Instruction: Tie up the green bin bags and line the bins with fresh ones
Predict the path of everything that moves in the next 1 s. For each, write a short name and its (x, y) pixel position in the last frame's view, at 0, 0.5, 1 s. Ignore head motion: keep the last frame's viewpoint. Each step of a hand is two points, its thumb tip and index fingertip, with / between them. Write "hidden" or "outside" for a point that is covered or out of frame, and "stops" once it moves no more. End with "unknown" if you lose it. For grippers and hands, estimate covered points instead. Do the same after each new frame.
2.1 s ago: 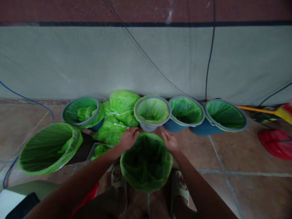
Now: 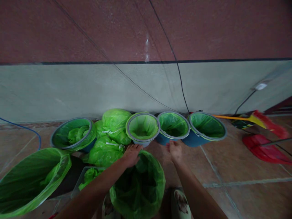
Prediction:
grey bin rim ring: (143, 127) (142, 146) (139, 177)
left hand: (138, 158)/(144, 148) (146, 187)/(148, 173) (109, 155)/(116, 160)

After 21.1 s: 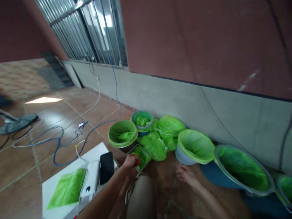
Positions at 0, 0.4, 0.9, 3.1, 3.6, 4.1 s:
dark brown bin: (124, 138) (124, 137) (124, 137) (182, 188) (186, 189) (186, 189)
green bin bag with crumpled contents: (123, 134) (123, 133) (123, 133) (182, 182) (188, 184) (187, 185)
left hand: (141, 155)/(140, 157) (112, 130)/(109, 129) (107, 132)/(107, 133) (169, 157)/(169, 159) (183, 162)/(186, 162) (176, 176)/(176, 174)
right hand: (179, 167)/(178, 168) (141, 138)/(141, 140) (131, 138)/(130, 138) unknown

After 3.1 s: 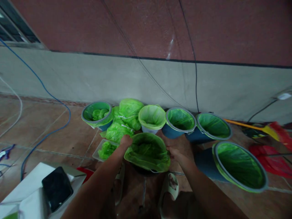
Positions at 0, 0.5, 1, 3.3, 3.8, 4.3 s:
left hand: (132, 139)/(132, 140) (140, 138)/(143, 136) (139, 153)/(139, 150) (136, 141)/(133, 139) unknown

